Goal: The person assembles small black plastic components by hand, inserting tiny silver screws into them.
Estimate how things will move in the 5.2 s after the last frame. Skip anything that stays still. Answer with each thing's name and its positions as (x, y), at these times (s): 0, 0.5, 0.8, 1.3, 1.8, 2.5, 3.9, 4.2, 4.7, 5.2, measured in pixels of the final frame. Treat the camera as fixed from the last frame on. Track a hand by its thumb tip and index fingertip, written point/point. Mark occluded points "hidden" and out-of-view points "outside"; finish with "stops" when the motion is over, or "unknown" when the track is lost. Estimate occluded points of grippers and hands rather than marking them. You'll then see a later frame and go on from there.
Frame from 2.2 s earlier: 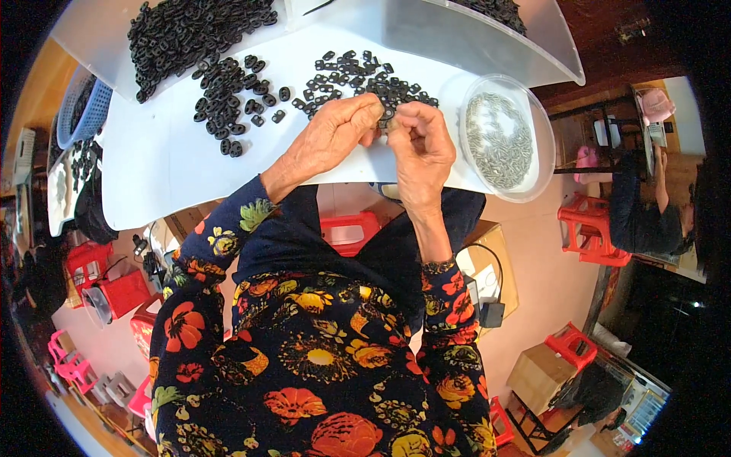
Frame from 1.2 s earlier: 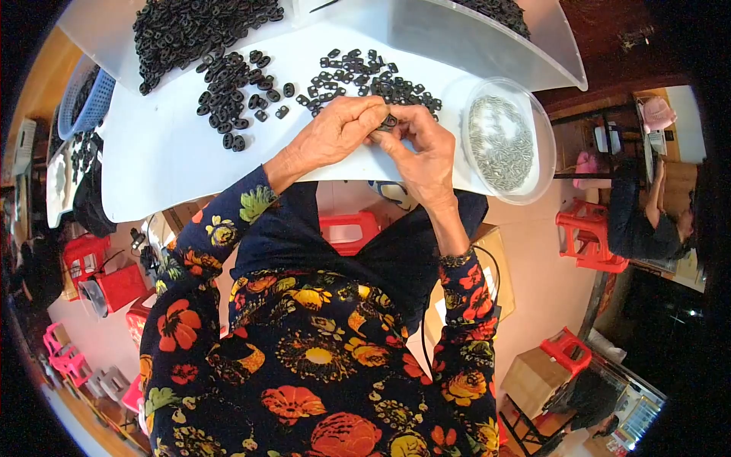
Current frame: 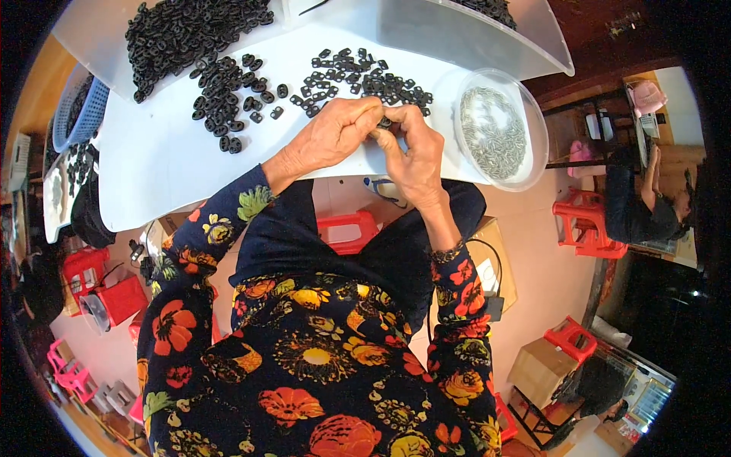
black oval plastic assembly: (385, 121) (384, 113) (383, 119) (379, 119) (387, 118) outside hidden hidden hidden hidden
left hand: (380, 113)/(365, 127) (378, 103)/(366, 119) (379, 108)/(368, 125) (379, 107)/(365, 126) (381, 107)/(373, 125) (354, 127)/(346, 143) (359, 147)/(349, 157) stops
right hand: (376, 129)/(386, 114) (374, 125)/(383, 108) (394, 114)/(387, 103) (374, 132)/(380, 112) (381, 129)/(385, 117) outside (327, 73)/(318, 69) (331, 51)/(327, 46) (337, 54)/(329, 50) (333, 63)/(330, 55)

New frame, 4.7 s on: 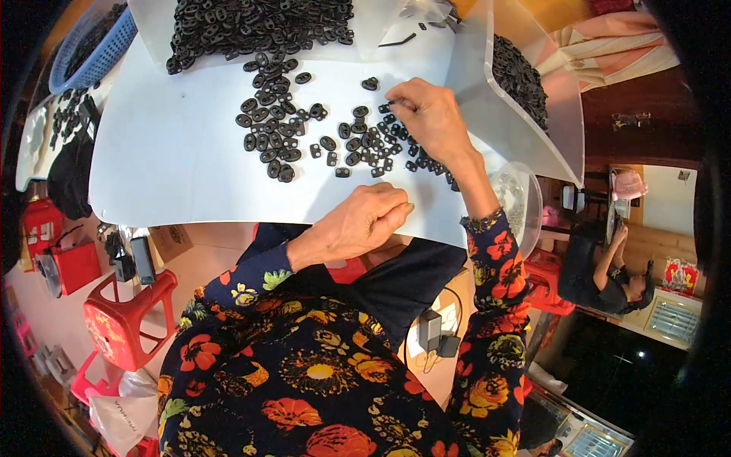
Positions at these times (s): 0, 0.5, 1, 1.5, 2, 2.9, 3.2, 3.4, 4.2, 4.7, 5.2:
small black plastic insert: (386, 107) (387, 109) (408, 166) (408, 176) (413, 180) (410, 187) (410, 186) (409, 186) (412, 188) stops
left hand: (406, 209)/(391, 212) (406, 204)/(391, 209) (402, 170)/(404, 178) (402, 179)/(408, 180) (408, 178)/(413, 180) (406, 186)/(410, 188) (405, 186)/(408, 186) (405, 185)/(408, 185) (407, 188)/(411, 188) stops
right hand: (400, 104)/(394, 97) (392, 111)/(392, 102) (417, 163)/(410, 158) (421, 182)/(419, 180) (502, 188)/(500, 181) (505, 188)/(503, 182) (503, 192)/(501, 189) (504, 190)/(501, 187) (502, 190)/(499, 188) (506, 190)/(507, 184) (436, 194)/(435, 190)

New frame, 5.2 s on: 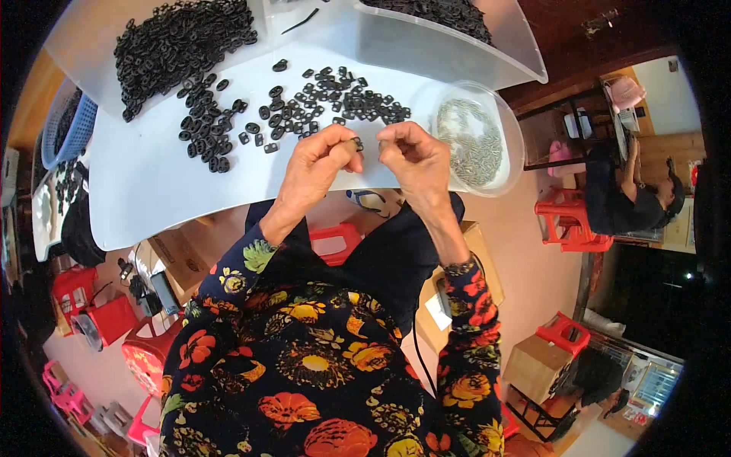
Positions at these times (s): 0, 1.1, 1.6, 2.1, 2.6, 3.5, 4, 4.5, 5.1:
small black plastic insert: (358, 144) (359, 140) (357, 142) (355, 144) (356, 142) (371, 137) (361, 142) (360, 140) (357, 138)
black oval plastic shell: (275, 91) (275, 91) (275, 91) (275, 91) (275, 91) (275, 91) (275, 91) (265, 84) (338, 127)
left hand: (350, 146)/(357, 149) (348, 141)/(356, 144) (354, 148)/(357, 157) (348, 149)/(350, 153) (349, 147)/(351, 154) (303, 110)/(310, 105) (268, 93)/(276, 82) (261, 85)/(256, 79) (328, 129)/(333, 125)
right hand: (381, 144)/(378, 140) (367, 134)/(366, 127) (364, 135)/(363, 135) (362, 131)/(359, 140) (363, 131)/(361, 139) (373, 131)/(369, 132) (366, 138)/(360, 134) (359, 142)/(356, 131) (356, 141)/(353, 125)

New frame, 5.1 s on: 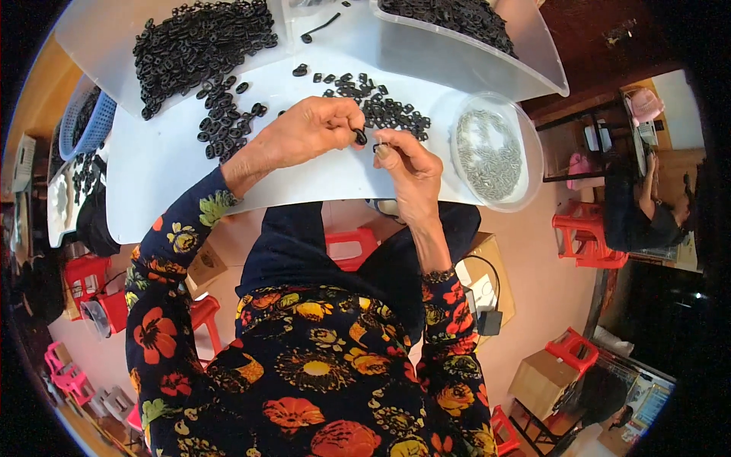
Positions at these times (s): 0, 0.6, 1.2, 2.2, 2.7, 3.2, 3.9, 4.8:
small black plastic insert: (378, 147) (375, 146) (376, 145) (380, 143) (382, 146) (384, 146) (387, 148) (406, 127)
black oval plastic shell: (360, 136) (370, 136) (375, 141) (381, 139) (384, 144) (385, 145) (388, 148) (404, 126)
left hand: (349, 137)/(355, 133) (362, 127)/(372, 125) (376, 128)/(385, 128) (378, 126)/(370, 144) (382, 132)/(367, 147) (382, 137)/(367, 149) (385, 136)/(371, 150) (383, 131)/(377, 149)
right hand: (377, 150)/(374, 134) (380, 147)/(379, 129) (379, 147)/(387, 127) (374, 153)/(383, 126) (372, 155)/(383, 138) (374, 155)/(387, 141) (374, 153)/(388, 143) (416, 120)/(416, 111)

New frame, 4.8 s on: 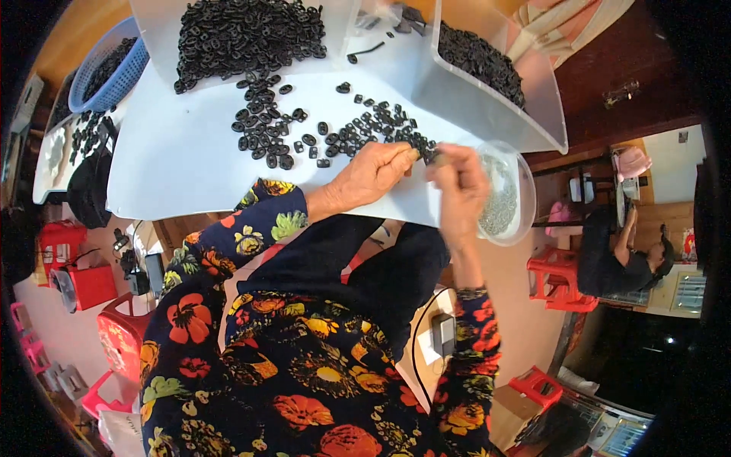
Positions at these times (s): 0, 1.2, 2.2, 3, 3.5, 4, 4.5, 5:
small black plastic insert: (343, 88) (343, 88) (326, 106) (331, 118) (336, 114) (350, 120) (373, 133) (389, 172)
left hand: (412, 158)/(401, 173) (391, 190)/(380, 197) (384, 181)/(379, 190) (309, 123)/(316, 126) (312, 122)/(314, 123) (337, 128)/(336, 133) (361, 140)/(370, 147) (378, 171)/(383, 181)
right hand: (443, 153)/(443, 145) (350, 95)/(343, 85) (332, 109)/(331, 99) (337, 114)/(338, 121) (346, 108)/(344, 117) (358, 120)/(356, 127) (382, 135)/(381, 138) (486, 167)/(484, 163)

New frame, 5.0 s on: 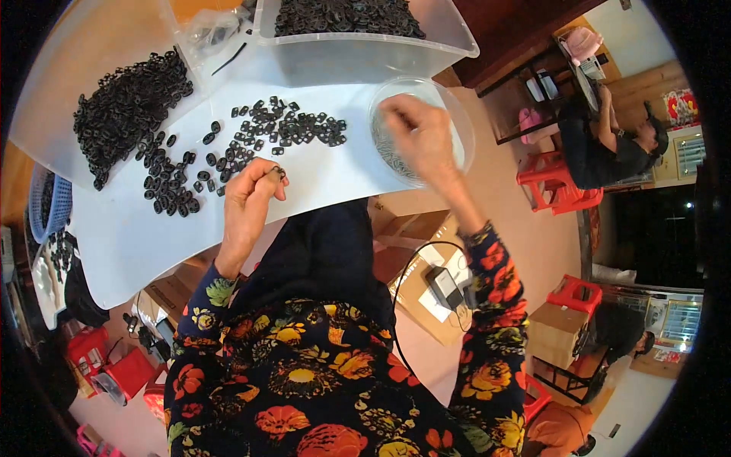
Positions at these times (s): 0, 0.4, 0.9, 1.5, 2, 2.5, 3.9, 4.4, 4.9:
small black plastic insert: (280, 173) (282, 180) (284, 181) (288, 183) (288, 184) (285, 176) (295, 179) stops
left hand: (274, 175)/(283, 181) (275, 182)/(282, 184) (279, 184)/(285, 186) (281, 187)/(286, 187) (278, 188)/(285, 189) (275, 182)/(284, 181) (288, 186)/(288, 188) stops
right hand: (387, 116)/(385, 112) (409, 121)/(409, 119) (408, 120)/(404, 119) (409, 119)/(406, 115) (398, 127)/(398, 126) (377, 126)/(372, 117) (300, 176)/(300, 161) (296, 174)/(301, 178) (296, 170)/(297, 170)

